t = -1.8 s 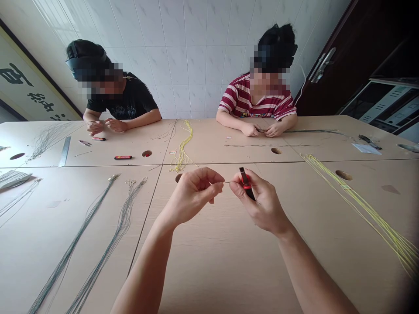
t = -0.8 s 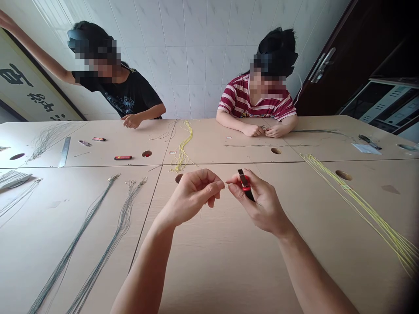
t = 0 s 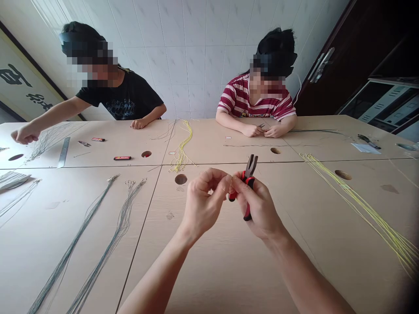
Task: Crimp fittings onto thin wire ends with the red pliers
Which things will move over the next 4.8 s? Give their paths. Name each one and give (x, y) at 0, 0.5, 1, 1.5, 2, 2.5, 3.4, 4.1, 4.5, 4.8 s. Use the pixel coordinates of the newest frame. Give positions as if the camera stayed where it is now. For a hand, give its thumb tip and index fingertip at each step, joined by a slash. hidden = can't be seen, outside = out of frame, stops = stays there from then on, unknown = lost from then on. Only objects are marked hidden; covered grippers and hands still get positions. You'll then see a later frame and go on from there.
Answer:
red-handled pliers: (246, 181) (248, 180) (251, 183) (250, 182) (249, 183) (258, 178) (253, 181) (257, 178) stops
left hand: (229, 178)/(230, 188) (226, 174)/(226, 184) (227, 174)/(226, 185) (227, 176)/(227, 185) (224, 180)/(231, 185) (227, 178)/(229, 185) (231, 183)/(233, 190) (226, 183)/(234, 180) (227, 185)/(232, 186) (226, 178)/(229, 174)
right hand: (234, 176)/(233, 188) (232, 177)/(232, 184) (232, 179)/(233, 183) (233, 179)/(235, 188) (234, 178)/(235, 192) (240, 175)/(241, 182) (238, 178)/(243, 186) stops

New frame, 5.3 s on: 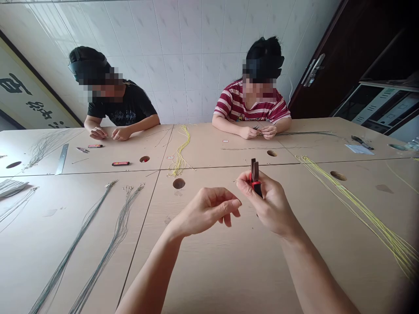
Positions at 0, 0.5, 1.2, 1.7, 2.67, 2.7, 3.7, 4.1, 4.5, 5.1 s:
red-handled pliers: (256, 181) (250, 183) (245, 186) (242, 186) (239, 198) (239, 198) (245, 202) (249, 207) (246, 212) (245, 227)
thin gray wire: (236, 185) (227, 187) (226, 189) (222, 186) (218, 187) (218, 187) (216, 188) (218, 200) (210, 213) (217, 220)
left hand: (241, 202)/(240, 214) (229, 191)/(230, 194) (221, 185)/(219, 195) (216, 186)/(215, 193) (216, 186)/(214, 194) (217, 186)/(214, 194) (210, 184)/(211, 195) (211, 201)/(205, 211) (207, 184)/(202, 196) (218, 193)/(204, 202)
right hand: (238, 180)/(243, 192) (233, 183)/(237, 194) (228, 186)/(232, 196) (228, 187)/(231, 193) (239, 199)/(244, 206) (240, 199)/(245, 207) (247, 204)/(253, 212) (254, 209)/(259, 217) (249, 214)/(256, 222) (256, 231)/(261, 236)

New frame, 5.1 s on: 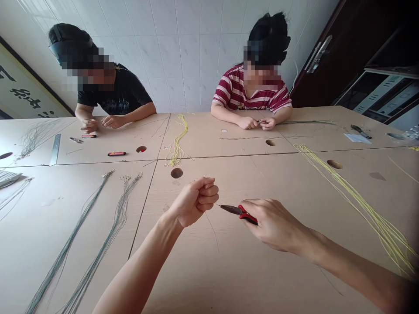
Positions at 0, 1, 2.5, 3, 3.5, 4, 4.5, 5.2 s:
red-handled pliers: (241, 213) (223, 199) (234, 201) (232, 201) (236, 195) stops
thin gray wire: (213, 207) (203, 206) (212, 196) (213, 198) (214, 194) stops
left hand: (215, 181)/(201, 189) (192, 173)/(179, 186) (212, 199)/(219, 193) (213, 197)/(214, 203) (213, 194)/(214, 198) (216, 193)/(218, 191) (217, 194)/(215, 194) (214, 194)/(213, 196)
right hand: (251, 216)/(256, 221) (208, 205)/(212, 210) (222, 199)/(236, 211) (221, 200)/(236, 211) (222, 197)/(226, 204) stops

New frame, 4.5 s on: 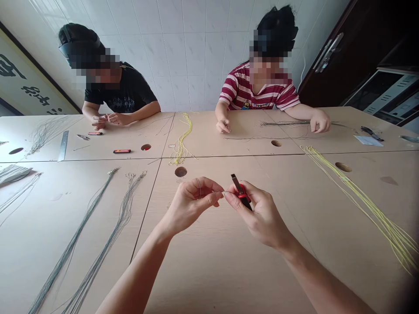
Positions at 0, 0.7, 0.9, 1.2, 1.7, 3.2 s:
red-handled pliers: (242, 193) (242, 194) (241, 196) (240, 197) (243, 197) (366, 184)
thin gray wire: (221, 192) (221, 192) (221, 192) (220, 192) (226, 193) (303, 300)
left hand: (223, 194)/(221, 194) (220, 193)/(219, 195) (219, 192)/(218, 195) (221, 192)/(222, 188) (226, 192)/(224, 196) (165, 230)/(171, 222)
right hand: (227, 194)/(231, 203) (227, 195)/(233, 202) (230, 194)/(236, 203) (230, 194)/(235, 202) (232, 195)/(238, 204) (337, 182)/(338, 187)

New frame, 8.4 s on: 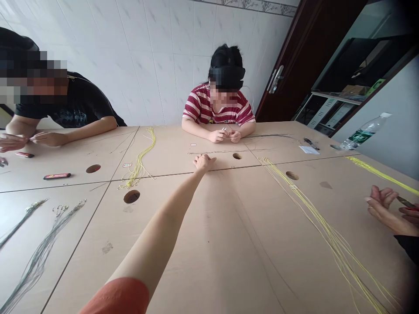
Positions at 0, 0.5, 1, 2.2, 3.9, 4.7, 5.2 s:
red-handled pliers: hidden hidden (201, 247) (177, 247) hidden (137, 138) (162, 173)
thin gray wire: (39, 258) (39, 258) (39, 258) (39, 258) hidden (50, 204) (88, 211)
left hand: (212, 160)/(208, 157) (184, 178)/(183, 183) (39, 229)/(36, 236) unknown

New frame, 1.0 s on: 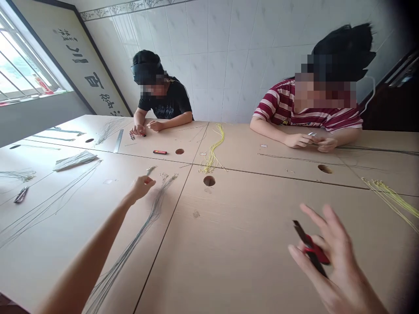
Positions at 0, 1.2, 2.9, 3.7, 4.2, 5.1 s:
red-handled pliers: (312, 249) (269, 236) hidden (252, 127) (306, 163) (296, 191)
thin gray wire: (142, 234) (142, 234) hidden (191, 167) (234, 177) (263, 187)
right hand: (294, 247)/(323, 209) (258, 229)/(268, 204) unknown

